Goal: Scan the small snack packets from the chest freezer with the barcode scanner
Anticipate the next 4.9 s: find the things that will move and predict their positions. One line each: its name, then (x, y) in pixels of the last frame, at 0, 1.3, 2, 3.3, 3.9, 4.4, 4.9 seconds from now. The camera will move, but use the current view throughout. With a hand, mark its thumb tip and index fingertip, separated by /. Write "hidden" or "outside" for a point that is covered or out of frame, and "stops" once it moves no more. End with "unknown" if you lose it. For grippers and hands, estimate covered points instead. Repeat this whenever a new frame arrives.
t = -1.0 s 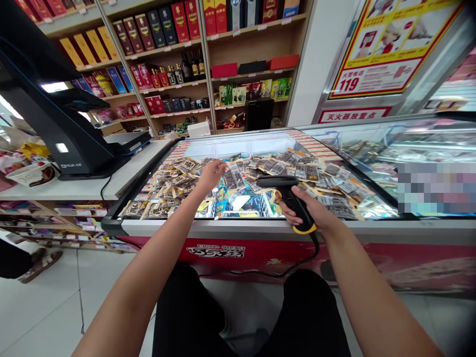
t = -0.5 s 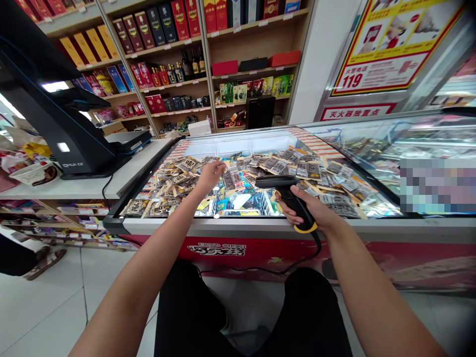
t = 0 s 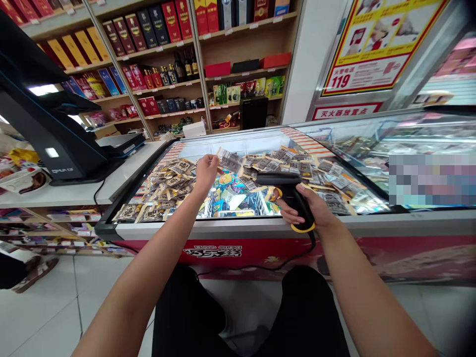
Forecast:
black and yellow barcode scanner: (290, 194) (284, 197) (280, 199) (283, 197) (281, 197) (283, 195) (285, 193)
small brown snack packet: hidden (202, 181) (218, 185) (243, 164) hidden hidden hidden
small brown snack packet: hidden hidden hidden hidden (191, 187) (219, 157) (224, 169)
left hand: (218, 157)/(220, 162) (210, 190)/(206, 185) (220, 169)/(220, 169) (243, 161)/(241, 163) (200, 192)/(192, 178) (215, 153)/(223, 153) (214, 159)/(227, 159)
right hand: (292, 186)/(282, 200) (282, 188)/(278, 204) (277, 189)/(270, 203) (282, 189)/(272, 202) (280, 190)/(273, 204) (282, 187)/(274, 201) (286, 183)/(276, 196)

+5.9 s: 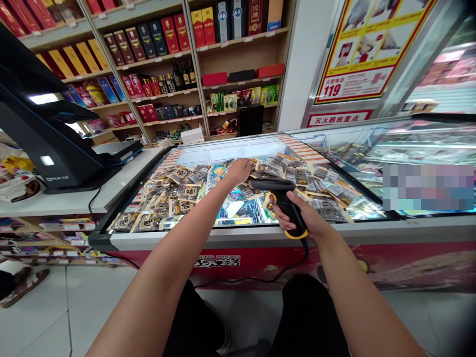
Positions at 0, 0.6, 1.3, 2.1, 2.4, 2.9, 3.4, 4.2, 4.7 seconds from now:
small brown snack packet: hidden (198, 190) (224, 176) (220, 167) (246, 153) (250, 164) stops
left hand: (251, 162)/(253, 163) (204, 199)/(195, 189) (220, 179)/(217, 180) (221, 166)/(224, 163) (247, 156)/(242, 151) (241, 163)/(235, 158) (198, 200)/(191, 193) (217, 169)/(223, 172) (216, 168)/(235, 174)

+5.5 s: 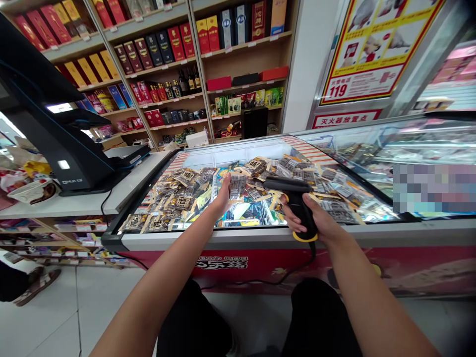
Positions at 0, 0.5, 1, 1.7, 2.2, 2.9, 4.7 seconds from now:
small brown snack packet: (237, 185) (250, 148) (264, 160) hidden hidden hidden hidden
small brown snack packet: hidden hidden hidden hidden (195, 206) (228, 182) (237, 186)
left hand: (230, 171)/(247, 177) (255, 147)/(249, 148) (262, 154)/(258, 154) (188, 210)/(183, 197) (203, 214)/(196, 204) (222, 176)/(234, 174) (240, 191)/(233, 176)
right hand: (302, 193)/(284, 204) (298, 194)/(286, 209) (301, 194)/(286, 207) (295, 195)/(282, 206) (295, 195)/(282, 207) (289, 197)/(280, 210) (298, 193)/(281, 207)

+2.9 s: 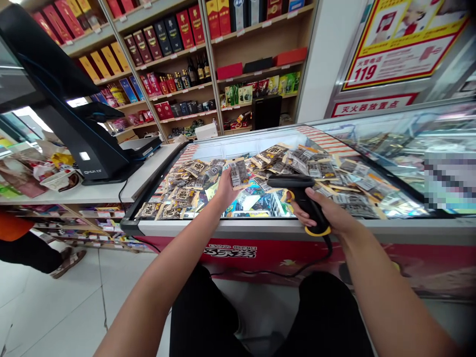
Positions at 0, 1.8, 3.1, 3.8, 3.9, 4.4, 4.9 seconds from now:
black and yellow barcode scanner: (302, 196) (307, 195) (303, 196) (253, 190) (254, 190) (293, 181) (316, 183)
small brown snack packet: (238, 174) (248, 178) (244, 175) (228, 168) (228, 170) (230, 173) (278, 140)
left hand: (232, 167)/(245, 165) (250, 183)/(243, 167) (245, 179)/(248, 172) (236, 171)/(235, 175) (235, 171)/(234, 175) (226, 171)/(227, 166) (283, 143)/(278, 139)
right hand: (303, 188)/(293, 202) (313, 184)/(294, 199) (303, 189)/(293, 200) (240, 195)/(248, 201) (241, 195)/(249, 201) (286, 179)/(283, 183) (315, 181)/(310, 183)

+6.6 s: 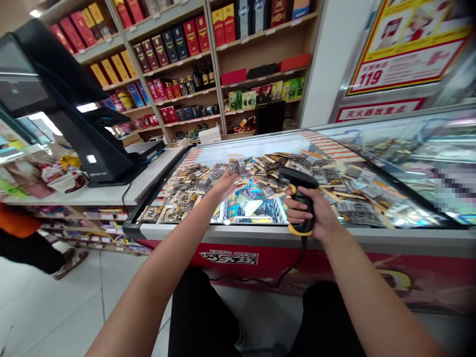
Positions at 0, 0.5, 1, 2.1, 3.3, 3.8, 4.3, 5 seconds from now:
black and yellow barcode scanner: (300, 193) (276, 192) (266, 191) (296, 184) (291, 197) (289, 201) (288, 200) (292, 197)
small brown snack packet: (236, 166) (226, 170) (226, 172) (239, 164) hidden hidden hidden hidden
small brown snack packet: hidden hidden hidden hidden hidden (234, 176) (229, 161) (229, 168)
left hand: (244, 175)/(242, 162) (226, 167)/(230, 167) (219, 164)/(231, 164) (239, 175)/(242, 165) (222, 171)/(223, 162) (238, 177)/(233, 173) (226, 162)/(224, 163) (231, 163)/(228, 163)
right hand: (294, 190)/(292, 195) (265, 187)/(269, 195) (251, 189)/(261, 196) (292, 180)/(287, 188) (288, 195)/(283, 205) (285, 199)/(280, 208) (282, 196)/(278, 203) (286, 191)/(283, 201)

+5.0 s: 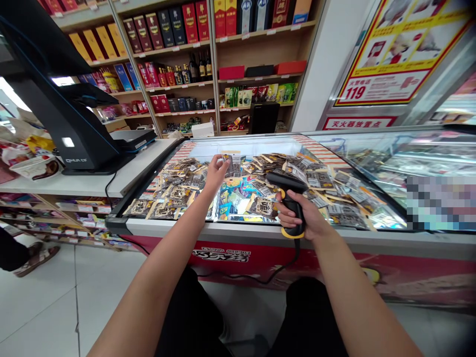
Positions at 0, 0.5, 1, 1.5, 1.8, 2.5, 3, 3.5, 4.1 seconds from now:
small brown snack packet: (226, 165) (237, 178) (241, 185) hidden hidden hidden hidden hidden hidden
small brown snack packet: hidden hidden hidden hidden (187, 162) (208, 146) (234, 166) (236, 168) (234, 182)
left hand: (229, 160)/(226, 160) (231, 182)/(231, 173) (239, 193)/(245, 192) (212, 175)/(210, 168) (186, 162)/(185, 154) (198, 152)/(201, 156) (227, 172)/(227, 173) (230, 174)/(229, 175) (229, 180)/(226, 177)

